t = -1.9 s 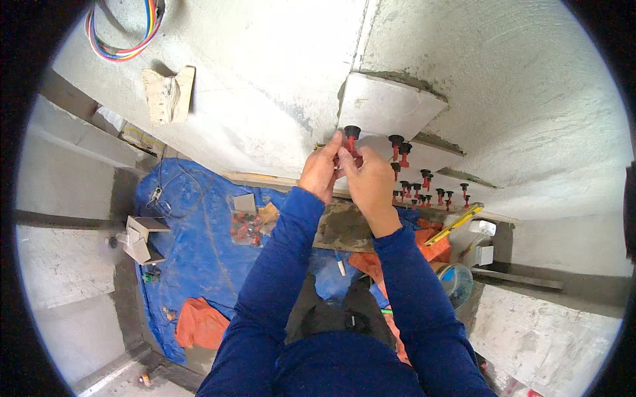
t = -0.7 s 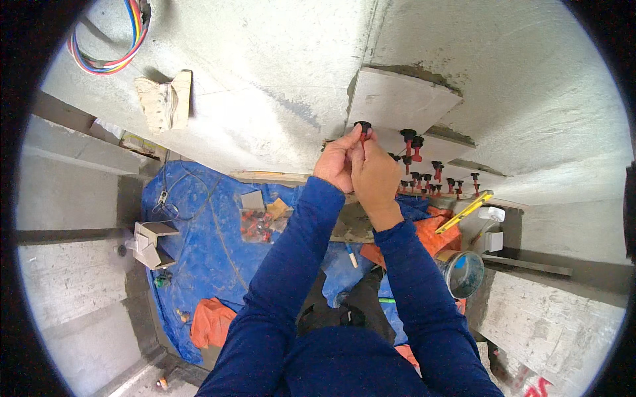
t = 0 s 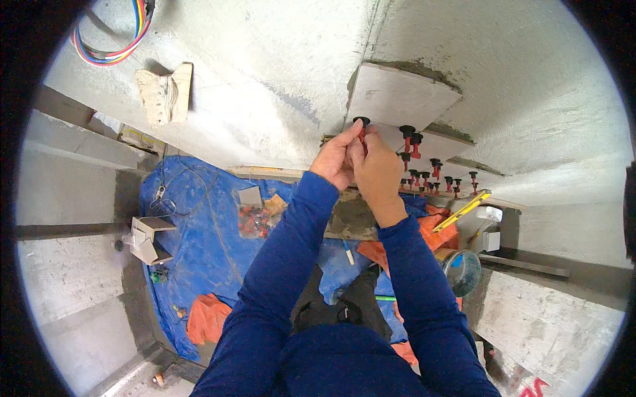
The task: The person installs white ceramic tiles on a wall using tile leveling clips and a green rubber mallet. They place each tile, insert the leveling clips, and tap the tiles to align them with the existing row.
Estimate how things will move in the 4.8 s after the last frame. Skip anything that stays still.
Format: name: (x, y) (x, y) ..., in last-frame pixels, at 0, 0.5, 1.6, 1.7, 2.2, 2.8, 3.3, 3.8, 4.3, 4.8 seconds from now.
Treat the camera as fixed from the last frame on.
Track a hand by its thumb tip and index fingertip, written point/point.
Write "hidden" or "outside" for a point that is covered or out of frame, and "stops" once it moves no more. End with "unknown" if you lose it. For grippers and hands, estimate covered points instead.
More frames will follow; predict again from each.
left hand: (356, 124)/(368, 131) (360, 122)/(367, 127) (358, 121)/(361, 137) (351, 124)/(347, 137) (368, 74)/(304, 63) (364, 66)/(300, 64) (393, 153)/(387, 157) (386, 126)/(397, 132) stops
right hand: (357, 139)/(366, 145) (356, 139)/(364, 146) (394, 138)/(403, 130) (434, 132)/(446, 119) (444, 111)/(456, 87) (439, 114)/(454, 87) (413, 145)/(419, 141) (392, 143)/(400, 145) (392, 144)/(404, 141) (392, 144)/(417, 125)

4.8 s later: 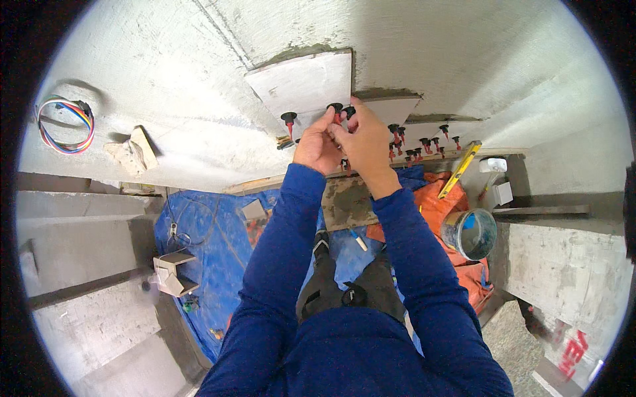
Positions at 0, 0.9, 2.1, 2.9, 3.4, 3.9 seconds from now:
left hand: (327, 109)/(336, 111) (323, 109)/(336, 111) (326, 274)/(319, 266) (320, 297)/(315, 297) (270, 158)/(263, 154) (287, 117)/(271, 103)
right hand: (332, 126)/(352, 99) (330, 131)/(351, 98) (395, 260)/(388, 241) (383, 307)/(378, 296) (403, 192)/(404, 182) (396, 169)/(399, 163)

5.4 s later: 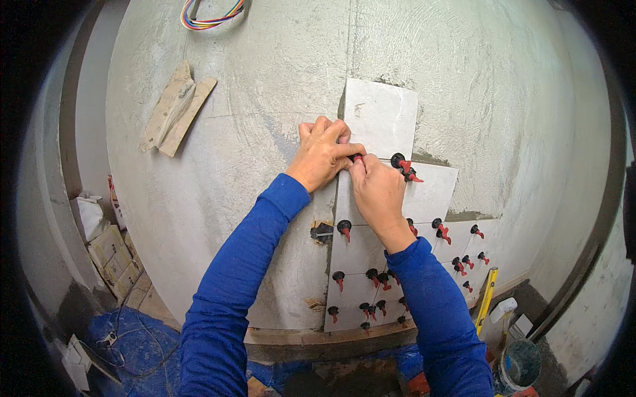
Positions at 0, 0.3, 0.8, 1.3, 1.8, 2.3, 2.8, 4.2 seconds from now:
left hand: (351, 165)/(362, 151) (348, 165)/(360, 152) (351, 162)/(360, 150) (348, 165)/(356, 145) (327, 146)/(328, 136) (321, 140)/(323, 127) (315, 140)/(314, 127) (390, 165)/(389, 153)
right hand: (356, 162)/(362, 166) (352, 160)/(360, 167) (352, 159)/(359, 168) (353, 163)/(360, 171) (426, 179)/(430, 175) (426, 167)/(423, 160) (407, 164)/(400, 156) (393, 162)/(400, 164)

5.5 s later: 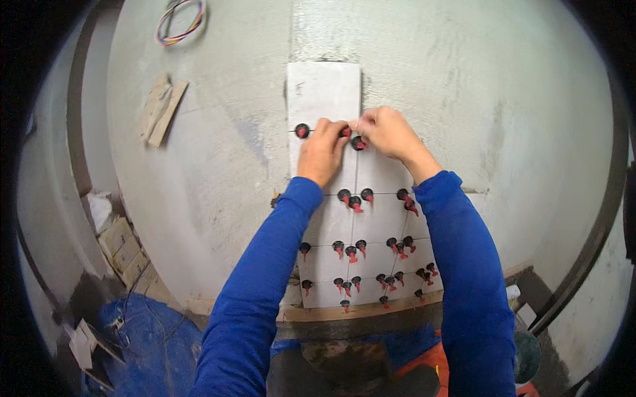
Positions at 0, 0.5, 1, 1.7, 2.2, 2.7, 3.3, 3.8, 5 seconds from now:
left hand: (345, 138)/(346, 126) (342, 137)/(341, 124) (340, 136)/(342, 124) (343, 139)/(348, 123) (339, 139)/(350, 124) (316, 168)/(321, 146) (270, 124)/(269, 113) (278, 128)/(274, 115) (251, 116)/(237, 113)
right hand: (359, 128)/(361, 130) (365, 129)/(360, 123) (357, 127)/(359, 127) (347, 131)/(355, 135) (350, 133)/(356, 134) (376, 126)/(376, 126) (362, 129)/(359, 120) (365, 131)/(361, 122) (502, 361)/(505, 361)

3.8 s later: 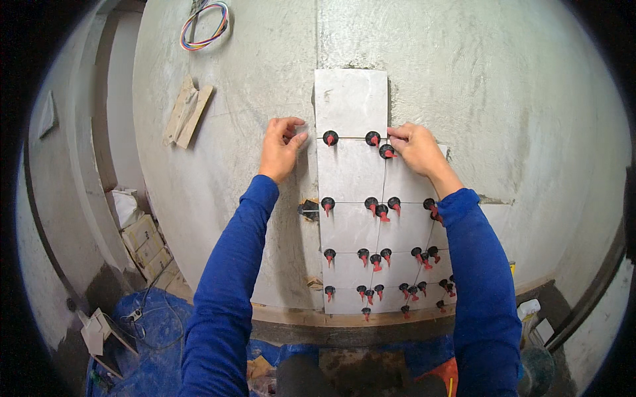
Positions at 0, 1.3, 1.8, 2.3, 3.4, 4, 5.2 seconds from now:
green rubber mallet: hidden hidden hidden (550, 335) (415, 162) (415, 162) (427, 155)
left hand: (306, 137)/(302, 124) (279, 125)/(265, 121) (289, 119)/(280, 124) (307, 113)/(287, 120) (309, 124)/(291, 119) (307, 123)/(291, 118) (316, 119)/(299, 119)
right hand: (392, 142)/(388, 133) (517, 379)/(519, 379) (506, 365)/(511, 365) (511, 346)/(521, 347) (413, 216)/(427, 189) (412, 217)/(426, 190) (422, 215)/(439, 188)

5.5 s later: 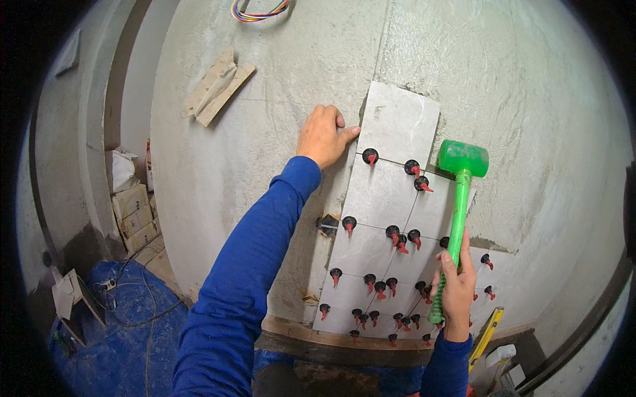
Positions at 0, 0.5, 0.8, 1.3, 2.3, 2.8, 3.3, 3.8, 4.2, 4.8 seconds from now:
green rubber mallet: (461, 196) (421, 146) (407, 146) (423, 152) (418, 152) (399, 132) (337, 129) (344, 135) (353, 130) (506, 172)
left hand: (355, 130)/(336, 125) (352, 129)/(336, 125) (353, 130)/(336, 125) (355, 133)/(337, 127) (353, 137)/(337, 125) (349, 145)/(339, 130) (290, 131)/(293, 129) (281, 132)/(292, 129) (285, 132)/(292, 131) (289, 129)/(290, 129)
right hand: (445, 255)/(464, 230) (460, 232)/(459, 198) (460, 225)/(451, 190) (471, 227)/(463, 190) (469, 228)/(462, 191) (463, 210)/(451, 169) (432, 160)/(380, 127) (426, 149)/(377, 129) (438, 146)/(388, 123) (532, 269)/(540, 229)

